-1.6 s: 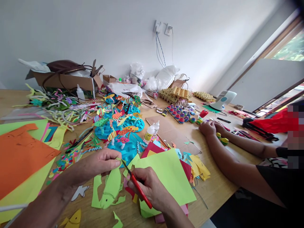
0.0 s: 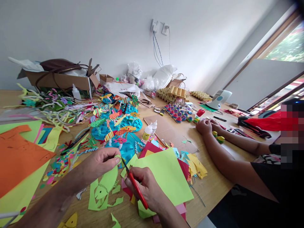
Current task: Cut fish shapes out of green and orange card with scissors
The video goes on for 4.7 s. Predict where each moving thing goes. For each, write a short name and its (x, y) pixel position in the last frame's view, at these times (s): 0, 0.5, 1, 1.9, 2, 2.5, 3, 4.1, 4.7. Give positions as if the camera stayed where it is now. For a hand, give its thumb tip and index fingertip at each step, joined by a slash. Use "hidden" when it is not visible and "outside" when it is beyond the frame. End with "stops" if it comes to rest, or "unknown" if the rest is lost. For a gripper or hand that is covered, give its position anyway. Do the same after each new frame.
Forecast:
red-handled scissors: (134, 184) (133, 184) (134, 183) (135, 183) (134, 184) (133, 185) (137, 171) (127, 179) (127, 180)
green card fish: (107, 181) (104, 173) (107, 174) (107, 175) (106, 175) (102, 171) (114, 144) (101, 150) (100, 149)
left hand: (121, 159)/(112, 167) (117, 158)/(109, 165) (121, 156)/(114, 166) (121, 158)/(114, 167) (120, 158)/(113, 167) (118, 160)/(111, 169) (105, 136)/(115, 139) (117, 150)/(111, 161) (115, 151)/(107, 164)
right hand: (121, 181)/(135, 188) (121, 181)/(134, 190) (121, 179)/(129, 190) (122, 179)/(134, 189) (122, 181)/(135, 189) (122, 184)/(136, 191) (129, 163)/(127, 179) (114, 171)/(125, 184) (116, 174)/(127, 186)

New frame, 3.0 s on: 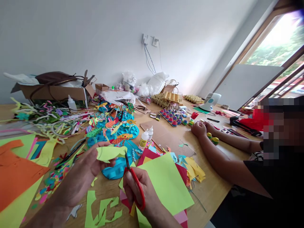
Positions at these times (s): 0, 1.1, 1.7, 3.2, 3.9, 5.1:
red-handled scissors: (134, 180) (124, 189) (125, 190) (122, 194) (127, 187) (128, 185)
green card fish: (110, 153) (97, 160) (96, 160) (94, 171) (103, 183) (107, 183)
left hand: (101, 146)/(111, 149) (114, 160)/(108, 171) (111, 161)/(104, 175) (102, 166)/(105, 168) (114, 164)/(108, 173) (118, 162)/(110, 172)
right hand: (125, 172)/(125, 189) (111, 182)/(123, 194) (113, 185)/(124, 196) (114, 192)/(127, 197) (119, 184)/(120, 199) (121, 183)/(122, 196)

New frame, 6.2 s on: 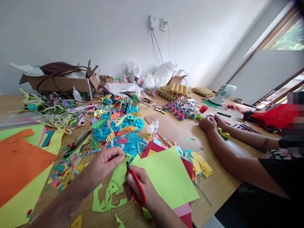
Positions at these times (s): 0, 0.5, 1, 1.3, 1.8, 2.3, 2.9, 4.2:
red-handled scissors: (134, 179) (135, 179) (135, 179) (134, 179) (133, 182) (135, 185) (136, 194) (139, 185)
green card fish: (118, 177) (120, 177) (117, 178) (115, 179) (110, 182) (104, 185) (95, 195) outside
left hand: (126, 155)/(119, 164) (126, 157)/(120, 166) (126, 157)/(119, 165) (126, 159)/(117, 166) (121, 160)/(113, 168) (120, 165)/(111, 170) (116, 177)/(104, 181) (66, 225)/outside
right hand: (127, 174)/(126, 186) (127, 173)/(127, 187) (128, 174)/(128, 189) (127, 175)/(127, 189) (126, 178)/(128, 191) (122, 184)/(133, 193) (122, 195)/(138, 202) (129, 179)/(138, 187)

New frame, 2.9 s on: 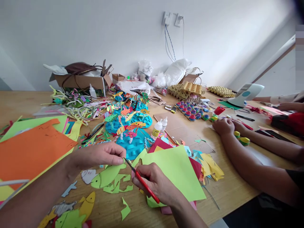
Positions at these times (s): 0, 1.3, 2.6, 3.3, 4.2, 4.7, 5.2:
red-handled scissors: (142, 181) (143, 179) (151, 176) (204, 182) outside (207, 175) (172, 195)
green card fish: (106, 176) (69, 226) (75, 222) stops
green card sheet: (175, 174) (175, 174) (175, 174) (168, 176) (166, 176) (169, 174) (171, 170)
left hand: (125, 162)/(114, 164) (83, 196)/(86, 203) (128, 183)/(135, 174) (144, 192)/(146, 180) (157, 192)/(160, 179) (130, 174)/(137, 165) (129, 166)/(132, 172)
right hand: (129, 179)/(143, 188) (136, 168)/(143, 177) (146, 165)/(151, 173) (200, 182)/(203, 186) (191, 216)/outside (199, 171)/(202, 175) (173, 198)/(171, 200)

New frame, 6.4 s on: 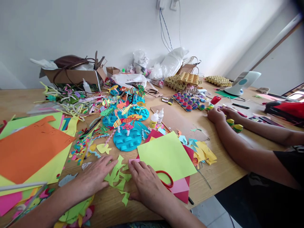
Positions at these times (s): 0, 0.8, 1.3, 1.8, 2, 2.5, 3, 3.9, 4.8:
bunch of green card scraps: (118, 177) (115, 174) (112, 168) (113, 172) (112, 172) (113, 172) (120, 170) (195, 135) (187, 139)
left hand: (103, 180)/(118, 163) (104, 174)/(114, 163) (103, 169)/(111, 156) (102, 170)/(110, 153) (102, 165)/(107, 154) (102, 164)/(106, 155) (101, 167)/(107, 161) (110, 177)/(116, 181) (112, 170)/(113, 177)
right hand: (126, 204)/(125, 168) (119, 191)/(117, 167) (120, 176)/(116, 164) (119, 176)/(110, 163) (118, 175)/(112, 165) (115, 165)/(113, 166) (122, 165)/(120, 165) (194, 138)/(191, 140) (181, 142)/(179, 136)

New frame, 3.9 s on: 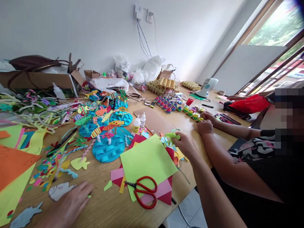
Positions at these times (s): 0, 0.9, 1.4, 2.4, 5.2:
red-handled scissors: (142, 189) (142, 189) (142, 189) (142, 189) (147, 165)
bunch of green card scraps: (173, 136) (166, 141) (169, 142) stops
orange card with fish outlines: (13, 165) (13, 165) (13, 165) (13, 165) outside
left hand: (88, 196)/(96, 200) (90, 188)/(91, 196) (92, 189)/(95, 196) (122, 168)/(126, 157) outside
right hand: (173, 139)/(171, 141) (162, 145)/(160, 139) (112, 183)/(107, 186) (133, 153)/(134, 158) (140, 159)/(140, 160)

